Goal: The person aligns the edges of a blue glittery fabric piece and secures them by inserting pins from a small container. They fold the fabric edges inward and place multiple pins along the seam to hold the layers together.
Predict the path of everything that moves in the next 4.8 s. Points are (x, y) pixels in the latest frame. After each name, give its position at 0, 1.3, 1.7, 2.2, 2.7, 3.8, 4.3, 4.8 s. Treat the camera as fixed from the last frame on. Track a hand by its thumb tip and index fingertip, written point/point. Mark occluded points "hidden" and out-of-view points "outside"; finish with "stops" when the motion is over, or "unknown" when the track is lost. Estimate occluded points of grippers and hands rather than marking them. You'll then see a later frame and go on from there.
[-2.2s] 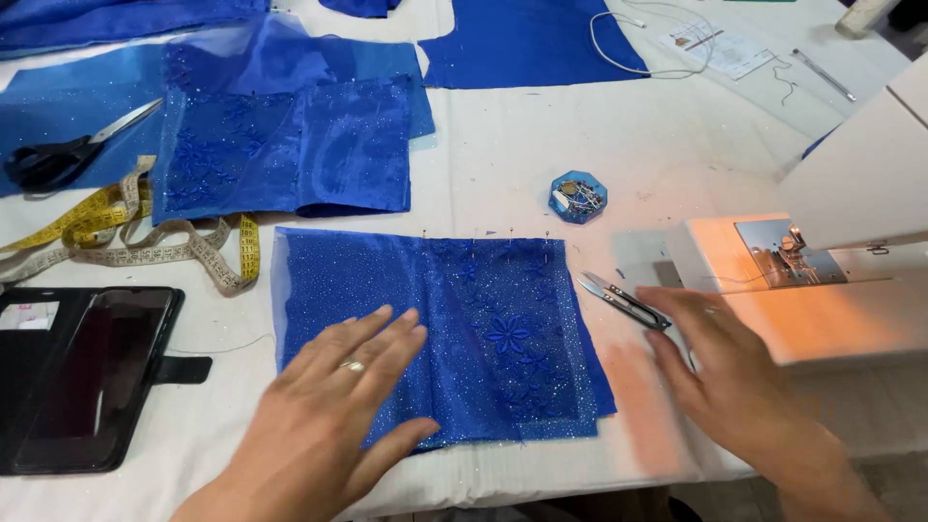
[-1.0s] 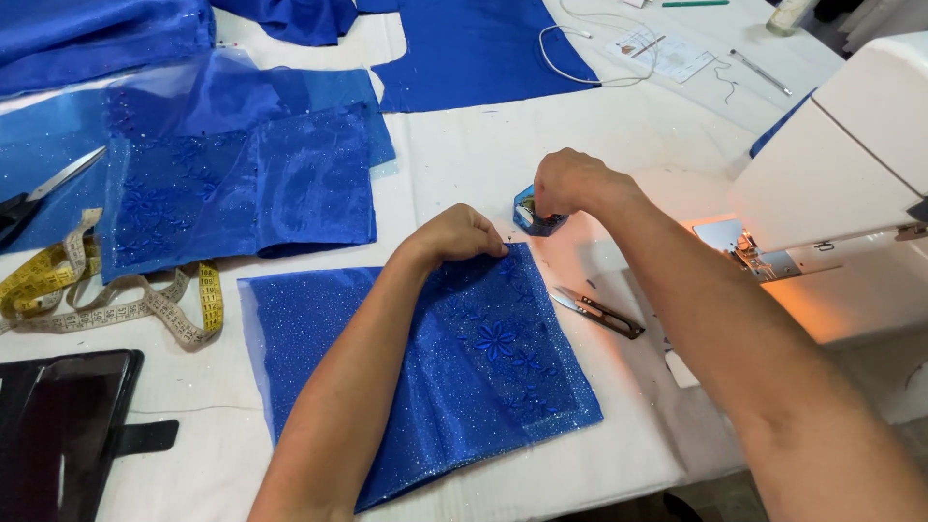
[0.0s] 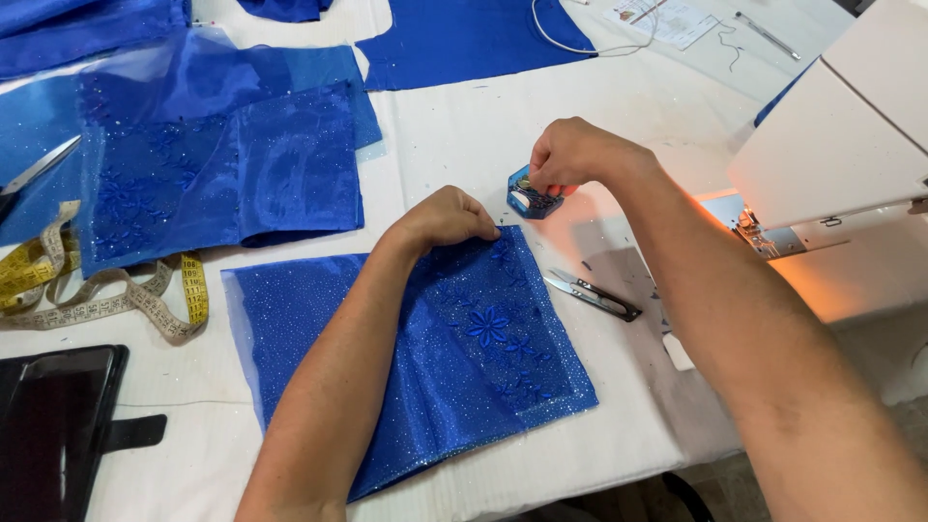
blue glittery fabric piece: (406, 348) (418, 355) (420, 359) (408, 371) (397, 379) (442, 351) (413, 369) (400, 394)
sewing pin: hidden (522, 130) (374, 241) hidden hidden hidden hidden (387, 262)
left hand: (498, 234)/(495, 231) (363, 248)/(360, 258) (365, 246)/(366, 247) (356, 273)/(351, 256) (346, 288)/(323, 260) (370, 253)/(377, 248) (357, 280)/(370, 270) (380, 391)/(363, 403)
right hand: (540, 186)/(537, 187) (521, 148)/(510, 136) (382, 220)/(383, 219) (371, 267)/(380, 259) (363, 267)/(360, 257) (401, 182)/(384, 179) (433, 222)/(427, 230) (395, 264)/(401, 259)

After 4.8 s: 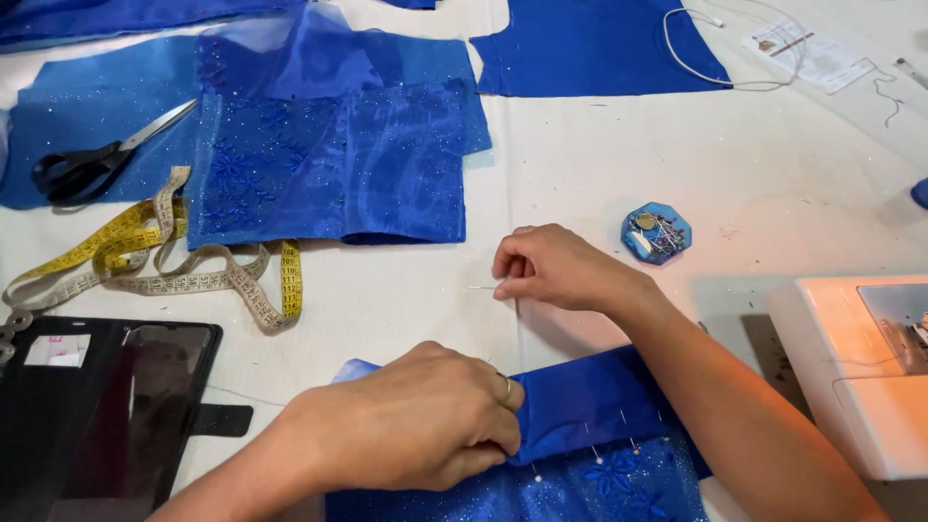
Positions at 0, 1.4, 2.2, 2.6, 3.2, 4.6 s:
blue glittery fabric piece: (522, 464) (513, 396) stops
sewing pin: (489, 289) (461, 245) (451, 258) (448, 267) (448, 260) hidden
left hand: (498, 453)/(477, 462) (458, 285)/(469, 274) (456, 286)/(460, 283) (457, 284)/(453, 282) (454, 296)/(460, 280) (419, 272)/(429, 269)
right hand: (498, 293)/(503, 287) (468, 232)/(466, 227) (455, 254)/(453, 249) (450, 265)/(448, 259) (451, 247)/(446, 248) (444, 280)/(447, 276)

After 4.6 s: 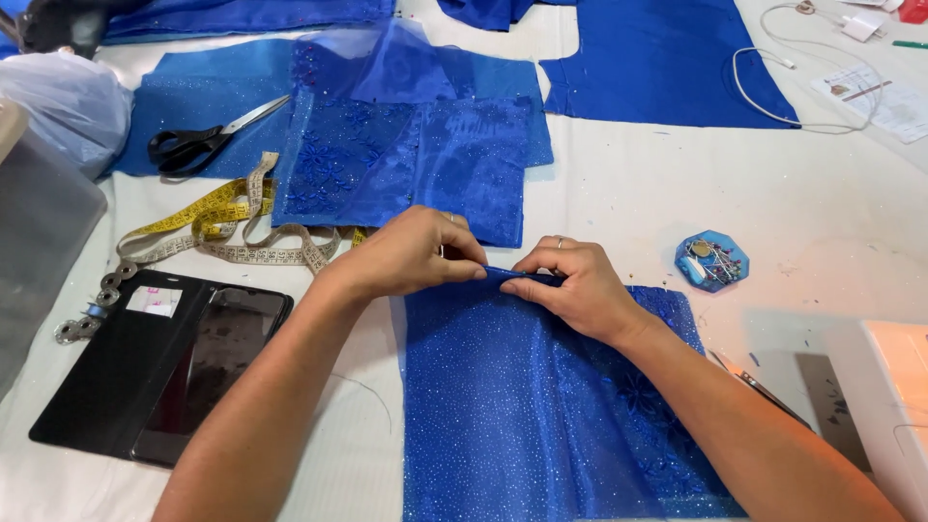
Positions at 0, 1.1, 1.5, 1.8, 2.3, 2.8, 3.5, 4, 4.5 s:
small blue pin container: (710, 261) (705, 255) (602, 222) stops
sewing pin: hidden hidden hidden hidden (614, 202) (558, 223) (470, 256) (468, 256) (465, 266)
left hand: (482, 270)/(491, 269) (466, 268)/(466, 276) (464, 265)/(465, 275) (463, 269)/(463, 277) (462, 269)/(465, 275) (464, 272)/(467, 277) (466, 274)/(472, 271) (465, 272)/(470, 274) (464, 271)/(466, 277)
right hand: (504, 281)/(507, 277) (727, 244)/(722, 243) (615, 215)/(608, 211) (608, 230)/(604, 230) (631, 199)/(617, 203) (554, 238)/(546, 241) (474, 242)/(474, 235) (474, 251)/(474, 247) (467, 265)/(474, 262)

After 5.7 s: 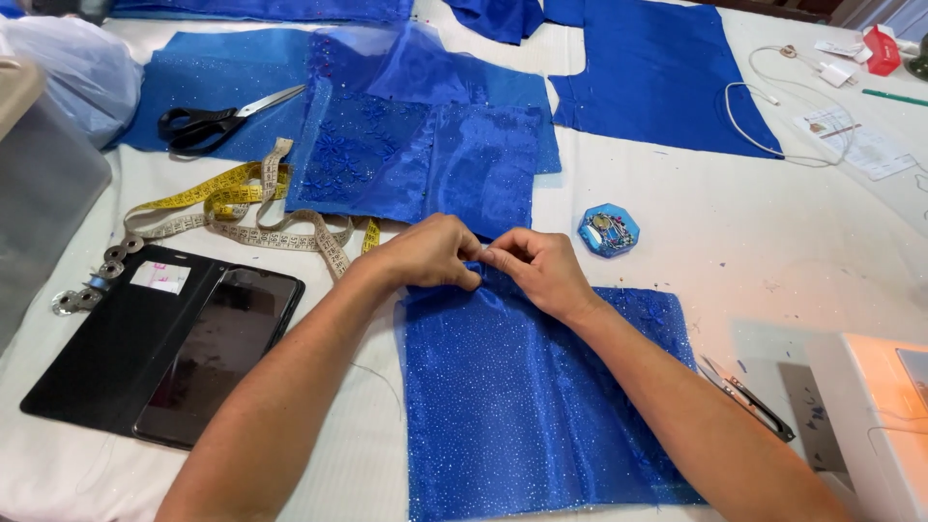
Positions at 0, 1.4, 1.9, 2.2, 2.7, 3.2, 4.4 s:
left hand: (471, 284)/(479, 279) (444, 274)/(451, 249) (451, 271)/(452, 256) stops
right hand: (484, 252)/(487, 255) (473, 263)/(466, 254) (469, 262)/(465, 259) (469, 262)/(468, 256) (613, 224)/(617, 225) (601, 235)/(611, 236) (615, 213)/(603, 209)

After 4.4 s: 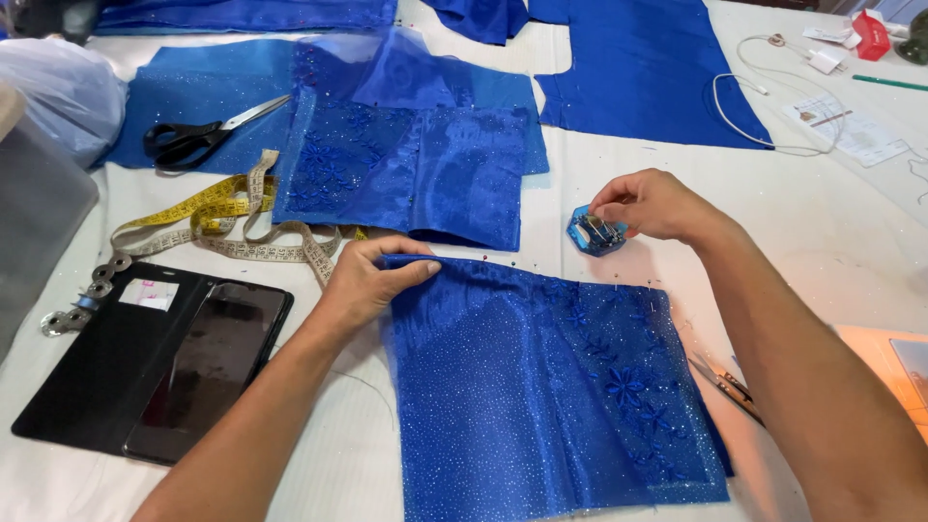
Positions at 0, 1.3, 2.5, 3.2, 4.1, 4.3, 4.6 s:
sewing pin: (594, 215) (447, 244) (444, 248) (438, 261) (447, 252) stops
right hand: (604, 212)/(592, 208) (451, 241)/(454, 226) (451, 244)/(450, 239) (444, 257)/(437, 252) (434, 285)/(441, 235) stops

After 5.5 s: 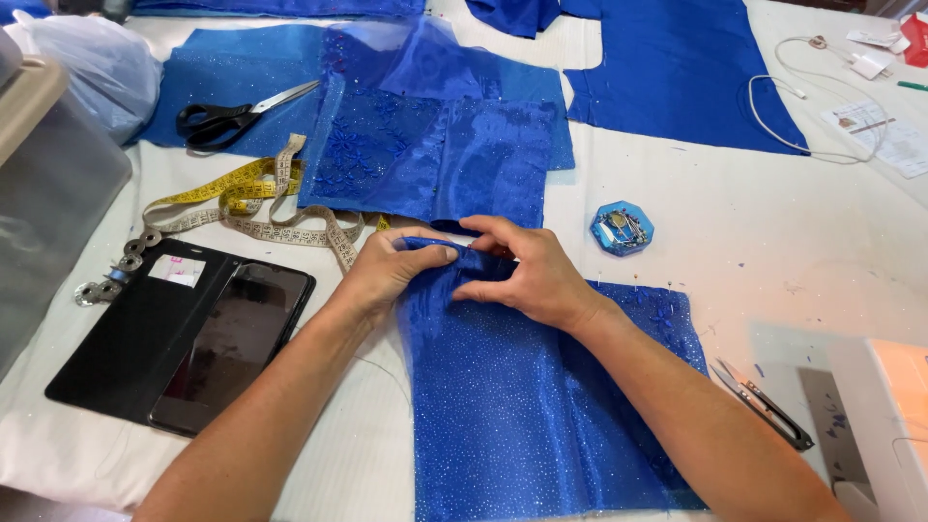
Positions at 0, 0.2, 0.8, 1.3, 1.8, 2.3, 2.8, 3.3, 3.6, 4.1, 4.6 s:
sewing pin: hidden hidden hidden hidden hidden hidden hidden (633, 193) (635, 192) (632, 198) (579, 149)
left hand: (464, 255)/(458, 243) (466, 259)/(462, 240) (465, 254)/(462, 230) (457, 239)/(453, 227) (455, 235)/(447, 226) (454, 233)/(443, 231) (450, 234)/(442, 231) stops
right hand: (458, 290)/(460, 228) (466, 265)/(463, 241) (468, 250)/(465, 242) (472, 238)/(469, 239) (567, 188)/(566, 175) (616, 222)/(623, 222) (616, 228)/(629, 225) (637, 208)/(634, 204) (640, 208)/(628, 180) (637, 198)/(632, 190) (586, 150)/(586, 142)

